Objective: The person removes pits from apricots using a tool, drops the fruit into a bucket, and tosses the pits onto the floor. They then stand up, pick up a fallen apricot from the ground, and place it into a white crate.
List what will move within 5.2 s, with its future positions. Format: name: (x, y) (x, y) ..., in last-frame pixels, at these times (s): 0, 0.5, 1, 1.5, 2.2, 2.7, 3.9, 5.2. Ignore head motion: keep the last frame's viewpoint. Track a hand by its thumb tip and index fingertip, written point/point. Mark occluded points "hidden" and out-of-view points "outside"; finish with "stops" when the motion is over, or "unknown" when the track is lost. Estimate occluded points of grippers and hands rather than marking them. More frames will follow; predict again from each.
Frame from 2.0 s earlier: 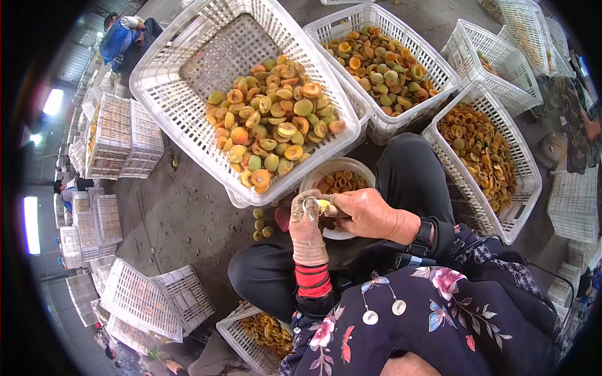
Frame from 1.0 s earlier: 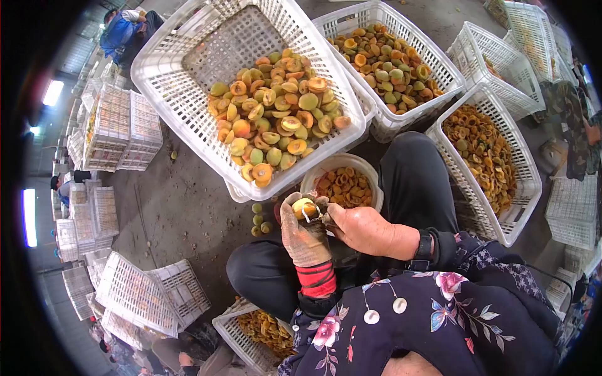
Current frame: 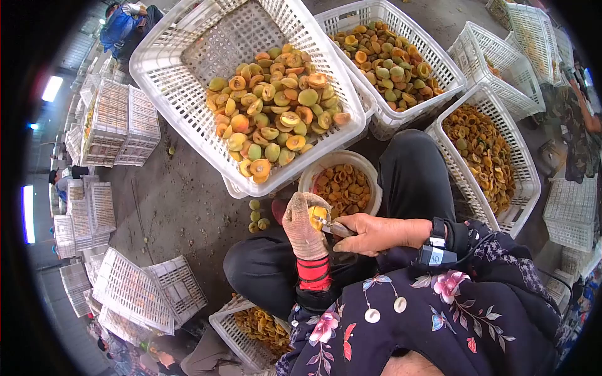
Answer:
metal pitting tool: (335, 228) (337, 227) (342, 218) (326, 183) (318, 189) (313, 193) (330, 220) hidden
yellow apricot half: (317, 217) (320, 215) (298, 208) (328, 204) hidden hidden hidden hidden
yellow apricot half: hidden hidden hidden hidden hidden (304, 188) (312, 210) hidden
left hand: (296, 193)/(316, 201) (300, 191)/(325, 203) (271, 194)/(293, 194) (306, 192)/(315, 179) (298, 190)/(310, 182) (299, 194)/(299, 181) (287, 191)/(314, 199) (309, 185)/(319, 178)
right hand: (342, 254)/(339, 243) (340, 247)/(336, 233) (355, 224)/(353, 216) (334, 198)/(334, 186) (297, 151)/(297, 144) (315, 204)/(320, 194) (333, 236)/(328, 223) (343, 124)/(344, 125)

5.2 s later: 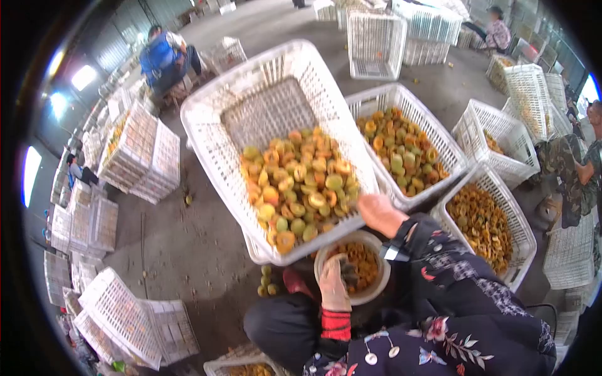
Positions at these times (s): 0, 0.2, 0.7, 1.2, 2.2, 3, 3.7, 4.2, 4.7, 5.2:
metal pitting tool: hidden hidden (345, 274) (352, 288) (361, 263) (357, 289) (347, 294) (346, 293) (349, 296) (349, 297)
yellow-orange apricot half: hidden hidden (335, 268) (332, 284) (345, 277) (333, 290) (332, 288) (331, 288) (334, 287) (335, 284)
left hand: (333, 260)/(341, 254) (332, 259)/(342, 255) (330, 268)/(338, 259) (306, 274)/(330, 263) (341, 274)/(334, 252) (312, 277)/(336, 276) (310, 276)/(333, 275) (311, 274)/(329, 275) (320, 269)/(335, 272) (315, 266)/(334, 268)
right hand: (363, 208)/(363, 209) (359, 210)/(360, 211) (345, 285)/(353, 270) (359, 300)/(368, 289) (358, 283)/(354, 276) (364, 301)/(372, 288) (357, 305)/(362, 293) (346, 309)/(346, 296) (352, 309)/(346, 298) (352, 310)/(355, 297)

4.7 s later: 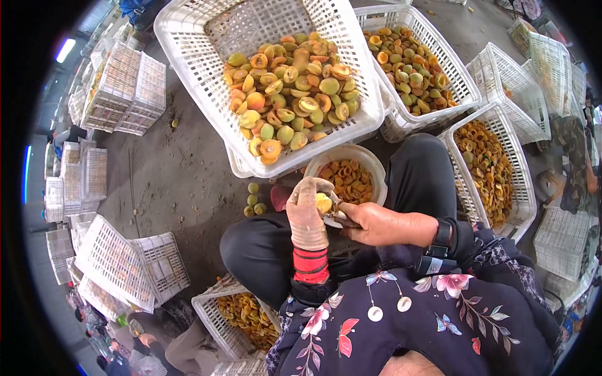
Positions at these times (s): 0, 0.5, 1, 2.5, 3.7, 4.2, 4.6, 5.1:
metal pitting tool: (340, 216) (339, 219) (354, 201) (329, 93) (342, 202) (345, 198) (343, 210) (336, 204)
yellow-orange apricot half: (322, 203) (323, 199) (303, 197) hidden hidden hidden hidden hidden
yellow-green apricot half: hidden hidden hidden (325, 103) (323, 193) (321, 194) (321, 198) (321, 199)
left hand: (305, 179)/(325, 185) (300, 175)/(323, 179) (279, 181)/(293, 171) (305, 173)/(314, 163) (303, 180)/(321, 178) (292, 178)/(324, 177) (301, 178)/(323, 184) (298, 178)/(321, 183)
right hand: (342, 233)/(336, 219) (342, 234)/(347, 219) (368, 213)/(367, 198) (331, 113)/(331, 96) (358, 216)/(360, 205) (354, 213)/(356, 201) (350, 224)/(350, 210) (351, 221)/(351, 209)

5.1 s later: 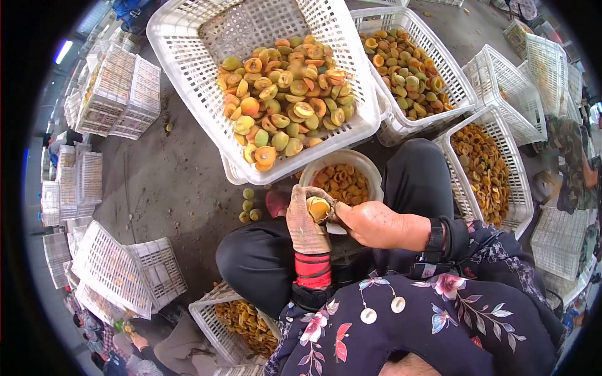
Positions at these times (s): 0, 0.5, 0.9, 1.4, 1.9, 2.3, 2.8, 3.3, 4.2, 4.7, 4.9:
metal pitting tool: (332, 212) (339, 219) (345, 219) (345, 224) (334, 223) (337, 226) (346, 201) (413, 60) (339, 129) (337, 208) (334, 214)
yellow-green apricot half: (317, 209) (326, 207) (328, 212) (330, 212) (317, 205) (309, 204) (306, 201) (392, 67) hidden hidden hidden
yellow-green apricot half: hidden hidden hidden hidden hidden hidden hidden hidden (334, 154) (319, 200) (316, 206)
left hand: (293, 188)/(317, 192) (311, 184)/(326, 195) (318, 185)/(333, 199) (317, 185)/(335, 200) (295, 183)/(318, 191) (286, 186)/(310, 192) (274, 190)/(297, 179) (307, 180)/(322, 176) (300, 179)/(315, 170) (288, 184)/(318, 175) (285, 190)/(312, 176)
right hand: (348, 230)/(348, 217) (352, 232)/(346, 221) (361, 244)/(357, 242) (349, 241)/(351, 232) (333, 240)/(334, 223) (337, 237)/(342, 220) (357, 216)/(360, 204) (397, 73)/(408, 66) (345, 152)/(350, 144) (342, 223)/(352, 208) (342, 226)/(351, 212)

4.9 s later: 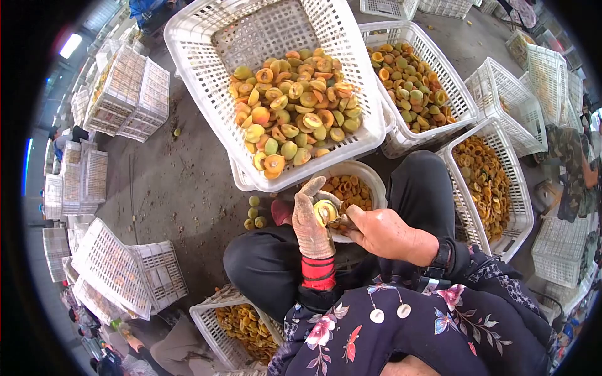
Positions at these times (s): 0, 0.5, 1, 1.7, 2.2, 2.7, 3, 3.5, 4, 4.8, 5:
metal pitting tool: (340, 220) (344, 228) (336, 229) (342, 233) (357, 218) (393, 122) (321, 119) (316, 184) (336, 217) stops
yellow-green apricot half: (325, 212) (325, 219) (322, 219) (331, 224) (306, 215) (376, 133) hidden hidden hidden hidden hidden
yellow apricot half: hidden hidden hidden hidden hidden hidden (312, 122) (313, 177) (318, 209) (323, 215) (326, 205)
left hand: (295, 196)/(321, 184) (308, 196)/(329, 192) (299, 191)/(317, 190) (321, 193)/(336, 199) (309, 202)/(291, 189) (315, 187)/(333, 182) (314, 187)/(322, 179) (305, 187)/(308, 177) (296, 206)/(317, 191) (309, 200)/(330, 199) (308, 192)/(325, 195)
right hand: (348, 232)/(357, 219) (346, 248)/(346, 236) (339, 251)/(334, 239) (352, 253)/(336, 253) (362, 222)/(365, 221) (380, 134)/(384, 121) (321, 131)/(327, 122) (323, 196)/(331, 182) (348, 233)/(357, 220) (349, 240)/(347, 223) (354, 236)/(350, 221)

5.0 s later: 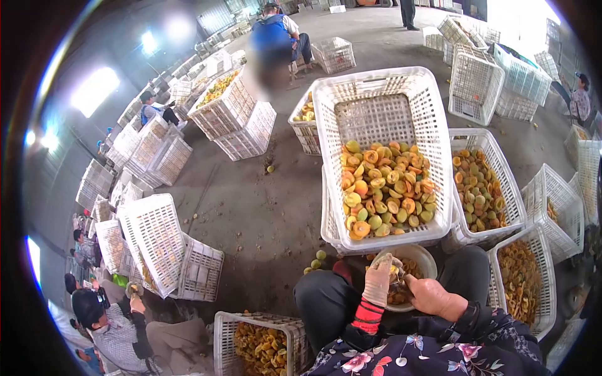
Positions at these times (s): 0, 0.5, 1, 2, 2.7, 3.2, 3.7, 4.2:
metal pitting tool: (403, 280) (405, 289) (405, 286) (364, 219) (394, 272) (398, 279) (402, 298) (422, 315)
yellow apricot half: (395, 268) (398, 274) (376, 263) hidden hidden hidden hidden hidden
orange apricot half: (360, 228) (360, 228) (360, 228) (360, 227) (382, 267) (388, 273) (396, 293) (412, 304)
left hand: (386, 254)/(396, 261) (393, 256)/(403, 266) (361, 249)/(376, 250) (371, 255)/(373, 248) (365, 254)/(385, 256) (379, 256)/(393, 262) (385, 269)/(402, 279) (412, 276)/(419, 289)
right hand: (408, 296)/(409, 284) (406, 304)/(405, 304) (410, 298)/(413, 291) (362, 229)/(369, 224) (396, 283)/(403, 272) (408, 288)/(413, 282) (409, 313)/(415, 302) (420, 334)/(419, 320)

